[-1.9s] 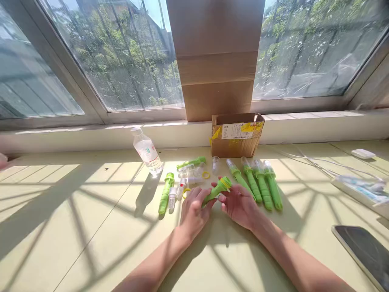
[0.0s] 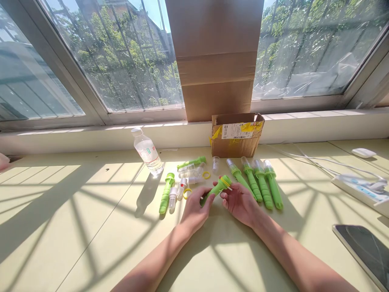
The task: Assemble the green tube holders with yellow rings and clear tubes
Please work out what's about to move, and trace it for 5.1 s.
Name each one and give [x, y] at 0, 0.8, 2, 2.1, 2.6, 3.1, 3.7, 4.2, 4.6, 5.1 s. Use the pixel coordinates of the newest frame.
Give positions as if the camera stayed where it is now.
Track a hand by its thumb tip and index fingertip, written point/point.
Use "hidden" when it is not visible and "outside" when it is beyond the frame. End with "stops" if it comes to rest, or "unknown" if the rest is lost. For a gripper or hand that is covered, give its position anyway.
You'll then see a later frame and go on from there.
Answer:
left hand: [214, 193]/[216, 191] [213, 197]/[211, 197] [212, 197]/[211, 197] [212, 197]/[210, 197] [213, 194]/[216, 192] [212, 197]/[212, 195] [213, 196]/[214, 191] [213, 196]/[213, 193] [214, 197]/[211, 196] [213, 196]/[216, 193]

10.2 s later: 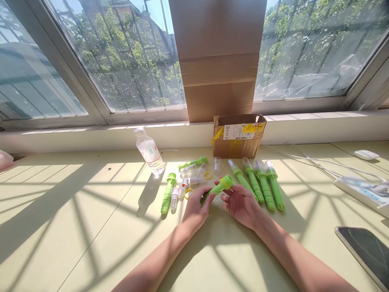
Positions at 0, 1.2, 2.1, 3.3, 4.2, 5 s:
green tube holder: [219, 188] [219, 187] [217, 190] [217, 193] [226, 195] [228, 197]
left hand: [213, 193]/[215, 191] [214, 194]/[214, 189] [213, 197]/[209, 199] [219, 203]/[217, 200] [220, 206]/[223, 204] [222, 205]/[215, 216]
right hand: [229, 185]/[224, 179] [228, 185]/[222, 182] [226, 186]/[218, 184] [220, 191]/[215, 188] [229, 180]/[220, 183] [229, 180]/[221, 183]

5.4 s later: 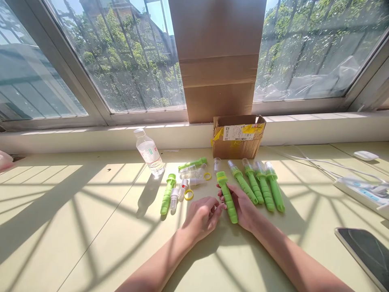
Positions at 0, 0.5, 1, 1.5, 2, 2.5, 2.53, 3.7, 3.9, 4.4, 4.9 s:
green tube holder: [227, 196] [227, 195] [227, 195] [221, 191] [217, 194] [217, 193] [217, 194] [221, 188] stops
yellow ring: [222, 178] [223, 177] [224, 176] [215, 186] [212, 190] [211, 190] [211, 190] [216, 183] stops
clear tube with red dot: [194, 182] [194, 182] [195, 183] [195, 186] [197, 185] [198, 185] [198, 186] [205, 174] stops
left hand: [220, 206]/[217, 216] [208, 196]/[205, 183] [203, 195]/[208, 190] [194, 187]/[188, 179] [197, 185]/[190, 179] [203, 187]/[196, 180] [203, 187]/[196, 180] [201, 186]/[199, 178] [208, 192]/[209, 182] [210, 191]/[207, 174] [204, 186]/[205, 178]
right hand: [226, 183]/[219, 186] [226, 183]/[220, 185] [226, 183]/[220, 184] [220, 194]/[216, 185] [219, 197]/[212, 189] [218, 197]/[212, 189] [218, 197]/[213, 189] [221, 193]/[218, 188] stops

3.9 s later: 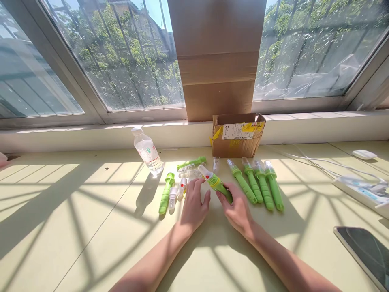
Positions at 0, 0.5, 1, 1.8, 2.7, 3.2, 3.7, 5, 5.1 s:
clear tube with red dot: [204, 172] [206, 171] [205, 171] [209, 169] [201, 177] stops
left hand: [207, 191]/[207, 181] [209, 190]/[206, 173] [203, 185]/[204, 177] [204, 182]/[206, 173] [204, 175]/[196, 170] stops

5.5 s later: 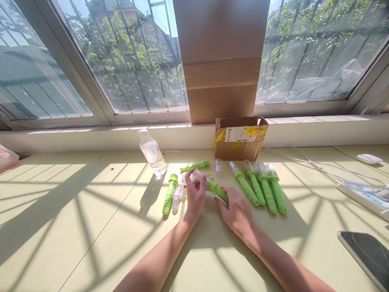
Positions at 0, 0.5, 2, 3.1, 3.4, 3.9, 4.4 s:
green tube holder: [218, 191] [217, 191] [211, 206] [216, 201] [213, 204] [213, 204] [212, 207]
yellow ring: [213, 187] [212, 188] [206, 200] [210, 194] [208, 199] [208, 197] [208, 201]
clear tube with red dot: [202, 179] [201, 182] [199, 191] [203, 186] [200, 191] [200, 189] [200, 193]
clear plastic cap: [198, 177] [197, 180] [197, 188] [200, 183] [197, 188] [198, 186] [198, 191]
left hand: [206, 175]/[197, 170] [205, 173]/[199, 172] [199, 164]/[197, 184] [199, 162]/[202, 178] [193, 163]/[195, 186] [194, 162]/[198, 181] [191, 160]/[193, 185]
right hand: [221, 196]/[220, 190] [224, 196]/[219, 194] [206, 215]/[214, 220] [217, 208]/[216, 209] [216, 213]/[214, 214] [209, 214]/[214, 218] [212, 215]/[213, 221]

